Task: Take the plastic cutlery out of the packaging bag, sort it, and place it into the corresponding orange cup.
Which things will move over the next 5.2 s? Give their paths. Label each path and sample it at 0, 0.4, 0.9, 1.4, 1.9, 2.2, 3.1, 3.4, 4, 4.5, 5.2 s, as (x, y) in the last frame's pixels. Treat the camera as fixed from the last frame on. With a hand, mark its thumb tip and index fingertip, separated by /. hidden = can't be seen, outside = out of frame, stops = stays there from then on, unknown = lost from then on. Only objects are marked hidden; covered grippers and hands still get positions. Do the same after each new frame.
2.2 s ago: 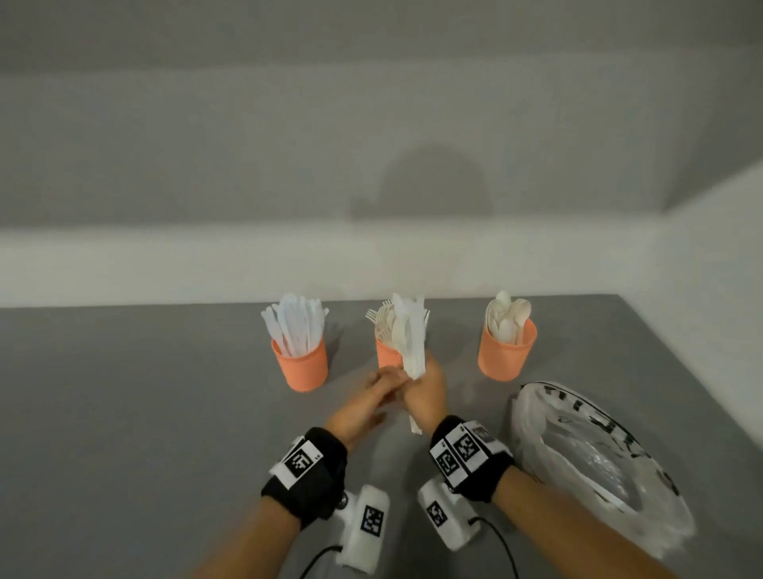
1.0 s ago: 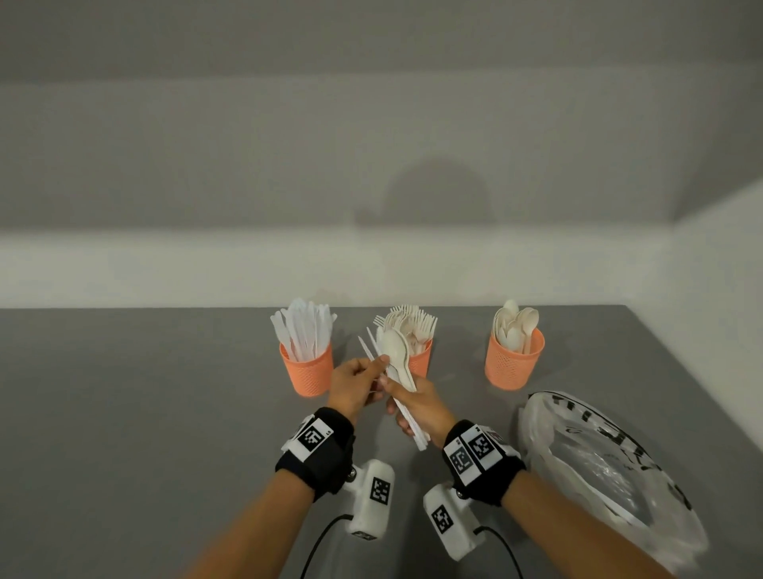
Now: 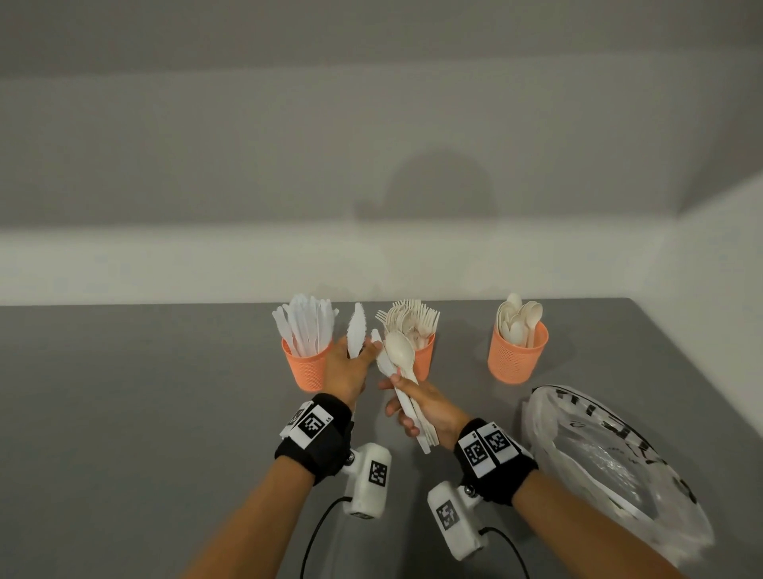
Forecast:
bunch of white plastic cutlery: (408, 388) (410, 375) (418, 386) (396, 385) (407, 386) (415, 384) (426, 387) (419, 377) (415, 373) (435, 370) (462, 381)
bunch of white plastic knives: (355, 346) (362, 380) (342, 373) (362, 356) (347, 363) (337, 343) (310, 374) (257, 281) (309, 314) hidden hidden
left hand: (377, 339)/(375, 344) (384, 352)/(382, 363) (356, 349)/(358, 356) (401, 346)/(391, 354) (372, 330)/(370, 346) (357, 320)/(359, 325) (326, 335)/(328, 354) (267, 265)/(280, 292) (309, 306)/(310, 307) (420, 335)/(420, 348) (402, 340)/(417, 335)
right hand: (391, 372)/(379, 385) (392, 366)/(382, 370) (397, 374)/(404, 397) (384, 399)/(382, 400) (389, 372)/(388, 392) (394, 364)/(391, 381) (407, 379)/(409, 396) (408, 354)/(403, 377) (416, 350)/(398, 372) (431, 355)/(416, 370) (453, 370)/(439, 376)

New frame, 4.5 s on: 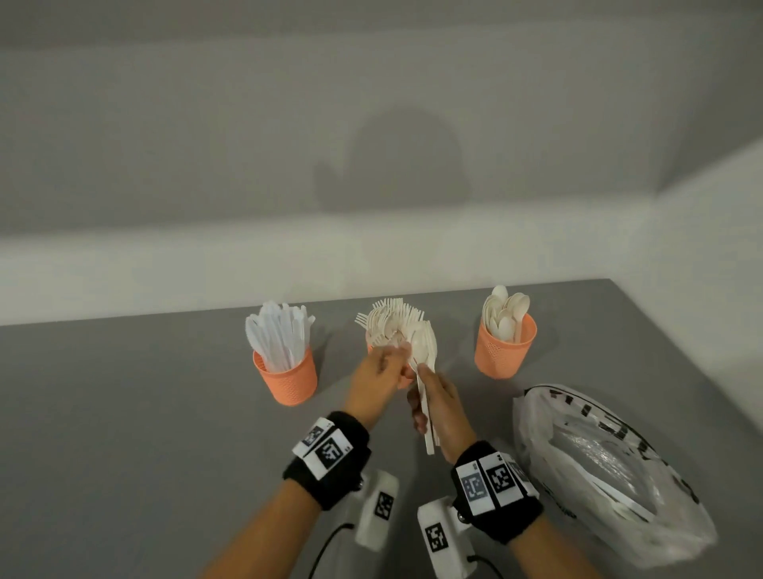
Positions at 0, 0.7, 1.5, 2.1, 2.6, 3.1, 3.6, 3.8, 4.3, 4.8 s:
bunch of white plastic cutlery: (424, 380) (454, 390) (455, 411) (456, 409) (448, 422) (532, 344) (555, 298) (547, 306) (527, 320) hidden
bunch of white plastic forks: hidden (396, 381) (394, 402) (406, 404) (411, 383) (388, 373) (382, 273) (386, 281) (394, 315) hidden
left hand: (406, 343)/(406, 355) (387, 350)/(402, 344) (413, 350)/(423, 368) (403, 357)/(423, 374) (436, 366)/(436, 372) (387, 324)/(398, 361) (374, 245)/(386, 252) (382, 255)/(392, 265) (399, 304)/(395, 295) (426, 321)/(398, 295)
right hand: (419, 364)/(404, 381) (443, 380)/(429, 386) (455, 378)/(441, 404) (448, 385)/(431, 395) (432, 410)/(425, 403) (506, 332)/(511, 320) (550, 295)/(550, 281) (539, 302)/(544, 291) (515, 317)/(525, 304) (510, 304)/(529, 286)

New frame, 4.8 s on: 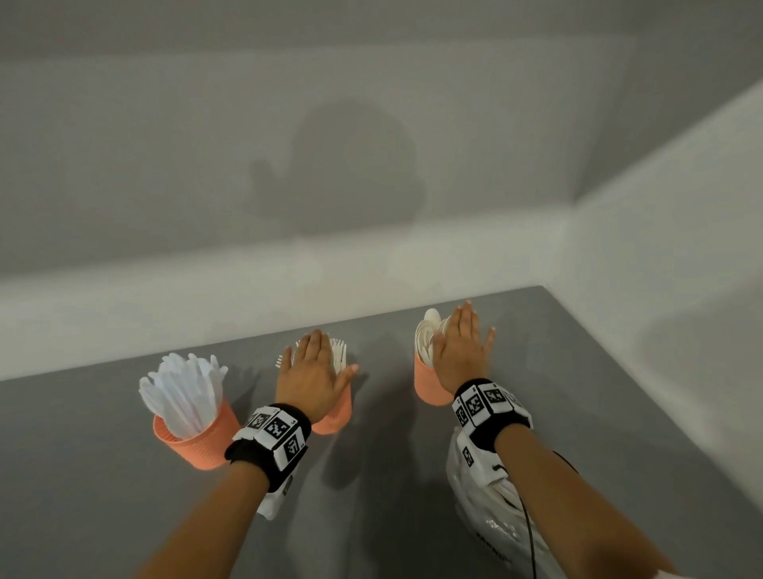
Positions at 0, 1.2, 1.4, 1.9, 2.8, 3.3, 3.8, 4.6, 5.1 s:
clear plastic packaging bag: (495, 507) (512, 520) (506, 513) (504, 502) (494, 497) (522, 465) (564, 466) stops
bunch of white plastic cutlery: hidden (495, 502) (492, 503) (490, 501) (503, 494) (587, 442) (468, 409) (284, 462) (296, 487)
left hand: (353, 359)/(323, 330) (490, 525)/(475, 468) (473, 505)/(462, 467) (463, 517)/(462, 445) (439, 489)/(447, 452) (479, 482)/(484, 442) (383, 441)/(421, 469) (323, 452)/(321, 448) (313, 442)/(323, 450)
right hand: (441, 330)/(460, 308) (514, 555)/(508, 481) (498, 520)/(492, 472) (493, 521)/(501, 498) (482, 503)/(489, 465) (550, 443)/(560, 446) (442, 390)/(445, 390) (270, 505)/(271, 485) (273, 494)/(274, 509)

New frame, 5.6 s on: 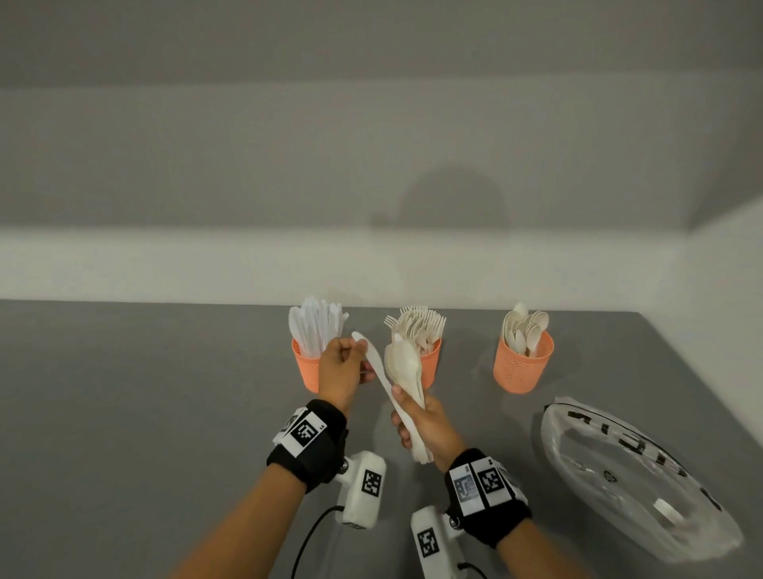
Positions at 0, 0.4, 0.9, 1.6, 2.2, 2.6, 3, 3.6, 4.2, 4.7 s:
bunch of white plastic cutlery: (409, 394) (420, 395) (401, 416) (412, 401) (425, 398) (437, 396) (451, 388) (447, 384) (415, 389) (426, 395)
bunch of white plastic knives: (380, 376) (370, 375) (367, 375) (365, 354) (367, 397) (260, 327) (290, 314) hidden hidden hidden
left hand: (362, 341)/(364, 347) (355, 344)/(377, 355) (403, 371)/(403, 376) (383, 345)/(384, 351) (360, 362)/(374, 382) (267, 296)/(273, 318) (287, 287)/(302, 315) (330, 322)/(317, 304) (417, 361)/(410, 372) (409, 366)/(418, 367)
right hand: (391, 385)/(390, 397) (402, 384)/(394, 398) (373, 413)/(378, 429) (391, 381)/(389, 398) (401, 379)/(395, 390) (417, 385)/(419, 400) (433, 374)/(439, 393) (428, 373)/(436, 389) (405, 386)/(396, 382) (419, 381)/(402, 395)

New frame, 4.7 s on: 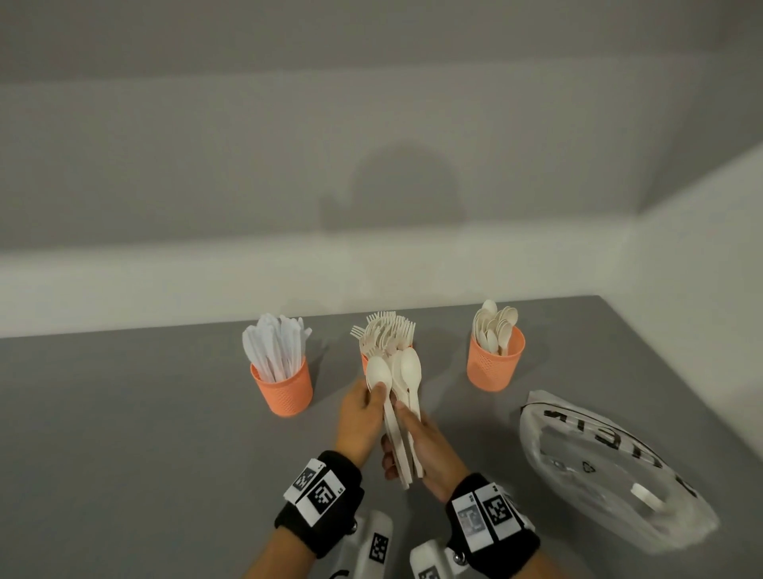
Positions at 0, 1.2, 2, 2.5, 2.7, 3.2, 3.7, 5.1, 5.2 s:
bunch of white plastic cutlery: (402, 413) (427, 404) (431, 428) (471, 420) (511, 377) (568, 311) (546, 314) (496, 328) (496, 328)
bunch of white plastic forks: hidden (332, 404) (385, 410) (437, 385) (395, 367) (384, 313) (392, 328) hidden hidden
left hand: (380, 383)/(390, 382) (339, 356)/(339, 360) (424, 381)/(417, 383) (469, 360)/(463, 375) (405, 328)/(418, 356) (395, 292)/(394, 310) (407, 311)/(398, 321) (407, 317)/(392, 316) (408, 321)/(398, 317)
right hand: (393, 400)/(375, 416) (425, 392)/(408, 398) (418, 406)/(408, 439) (447, 391)/(439, 389) (475, 347)/(483, 352) (560, 279)/(558, 300) (543, 283)/(530, 305) (498, 314)/(507, 297) (503, 320)/(509, 308)

